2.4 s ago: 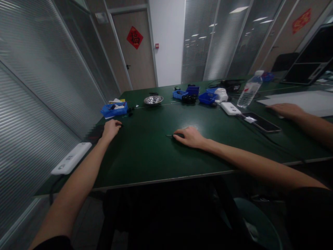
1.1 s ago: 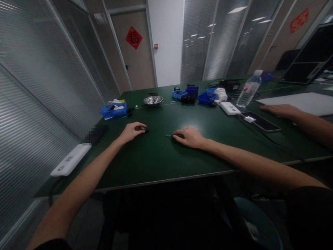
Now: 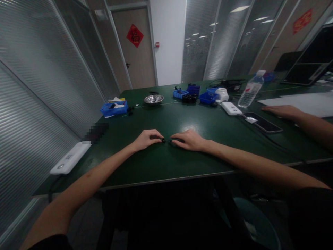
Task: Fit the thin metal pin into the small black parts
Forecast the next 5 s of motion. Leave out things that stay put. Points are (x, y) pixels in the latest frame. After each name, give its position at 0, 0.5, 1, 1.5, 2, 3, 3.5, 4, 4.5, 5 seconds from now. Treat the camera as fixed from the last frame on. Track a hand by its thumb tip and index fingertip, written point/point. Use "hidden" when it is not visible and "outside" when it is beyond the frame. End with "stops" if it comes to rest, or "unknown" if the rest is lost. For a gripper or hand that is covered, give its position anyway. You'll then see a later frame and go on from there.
black-handled tool with thin metal pin: (174, 140) (174, 141) (174, 137) (175, 138) (192, 137) hidden hidden hidden (192, 117) (190, 120)
small black part: (160, 140) (163, 141) (162, 141) (161, 139) (162, 145) (123, 125) (122, 126) (122, 127) hidden hidden
left hand: (161, 141)/(163, 139) (164, 144)/(168, 141) (164, 144)/(168, 138) (163, 141)/(166, 139) (163, 149)/(168, 148) (123, 127)/(125, 124) (120, 126)/(124, 125) (120, 123)/(123, 122) (123, 126)/(122, 123) (125, 127)/(123, 123)
right hand: (174, 143)/(171, 138) (173, 144)/(169, 140) (175, 142)/(172, 138) (176, 141)/(172, 136) (187, 138)/(188, 138) unknown

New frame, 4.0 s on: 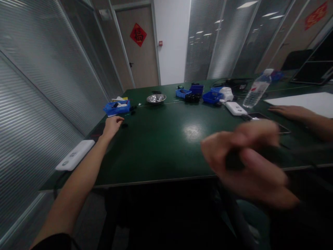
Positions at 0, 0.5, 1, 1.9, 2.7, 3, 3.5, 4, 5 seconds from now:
black-handled tool with thin metal pin: hidden (195, 117) (193, 120) (180, 133) (178, 136) (177, 136) (179, 132) stops
small black part: hidden hidden (125, 124) (163, 133) (162, 135) (164, 136) (163, 137) (161, 136) (124, 124)
left hand: (123, 122)/(125, 121) (126, 125)/(125, 122) (127, 126)/(126, 122) (164, 136)/(166, 131) (165, 137)/(166, 135) (165, 138)/(167, 136) (165, 140)/(168, 129) (162, 137)/(163, 136) (124, 125)/(125, 122)
right hand: (220, 172)/(206, 157) (192, 120)/(190, 121) (190, 123)/(190, 123) (178, 136)/(177, 134) (177, 138)/(174, 135) (176, 139)/(172, 136) (177, 135)/(175, 133) stops

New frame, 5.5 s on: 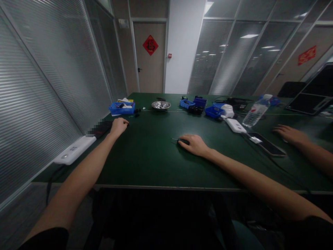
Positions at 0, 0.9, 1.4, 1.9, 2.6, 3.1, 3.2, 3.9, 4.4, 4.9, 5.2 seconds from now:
small black part: (127, 124) (165, 143) (166, 144) (165, 144) (166, 145) (168, 145) (166, 143) (135, 125) (131, 124) hidden hidden
left hand: (127, 126)/(130, 124) (167, 146)/(170, 142) (167, 146)/(170, 144) (166, 146)/(170, 145) (168, 150)/(173, 140) (169, 148)/(173, 147) (168, 146)/(171, 145) (137, 127)/(139, 125) (130, 126)/(134, 124) stops
right hand: (180, 143)/(178, 140) (180, 147)/(176, 143) (180, 149)/(175, 143) (180, 150)/(175, 143) (180, 144)/(178, 141) stops

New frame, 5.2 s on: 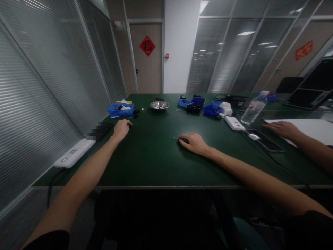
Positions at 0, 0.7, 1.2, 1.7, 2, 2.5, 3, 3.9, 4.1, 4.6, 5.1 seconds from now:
black-handled tool with thin metal pin: (182, 140) (180, 141) (178, 145) (178, 145) (177, 145) (177, 146) (177, 146) (178, 143) (180, 142) stops
small black part: (130, 126) (161, 142) (163, 144) (163, 144) (163, 144) (163, 143) (163, 144) (165, 146) (165, 146) (163, 142) (162, 141)
left hand: (128, 126)/(132, 125) (161, 144)/(165, 140) (165, 146)/(167, 144) (165, 146)/(167, 144) (164, 144)/(167, 144) (164, 144)/(167, 145) (164, 144)/(168, 145) (167, 148)/(172, 142) (166, 148)/(172, 140) (165, 146)/(169, 144) (163, 143)/(167, 141)
right hand: (180, 141)/(179, 138) (179, 144)/(176, 140) (180, 149)/(174, 144) (180, 149)/(174, 144) (180, 150)/(173, 143) (179, 151)/(173, 144) (180, 150)/(173, 144) (179, 148)/(174, 141) (179, 144)/(176, 140) stops

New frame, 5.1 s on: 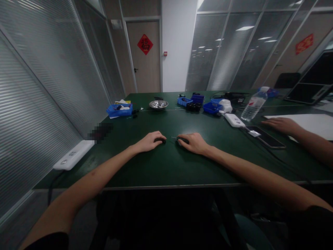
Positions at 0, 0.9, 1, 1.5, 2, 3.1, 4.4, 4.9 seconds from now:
small black part: (161, 140) (129, 126) (129, 126) hidden hidden hidden hidden hidden
small black part: hidden hidden hidden hidden (130, 126) (131, 125) (162, 142) (162, 142)
left hand: (163, 142)/(167, 141) (130, 127)/(131, 124) (130, 127)/(131, 124) (130, 127)/(131, 124) (130, 126)/(131, 124) (131, 126)/(132, 125) (164, 146)/(165, 143) (164, 146)/(165, 143)

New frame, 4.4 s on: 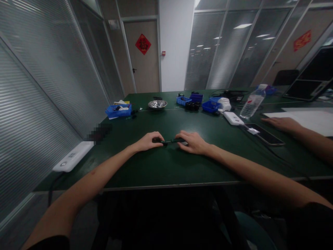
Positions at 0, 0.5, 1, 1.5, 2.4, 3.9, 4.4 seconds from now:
small black part: (161, 142) (161, 142) (161, 142) (161, 142) (161, 142) (153, 140) (154, 140)
left hand: (163, 145)/(164, 143) (163, 145)/(164, 143) (163, 146)/(164, 143) (163, 145)/(164, 143) (163, 145)/(164, 143) (152, 141)/(155, 138) (155, 138)/(147, 138)

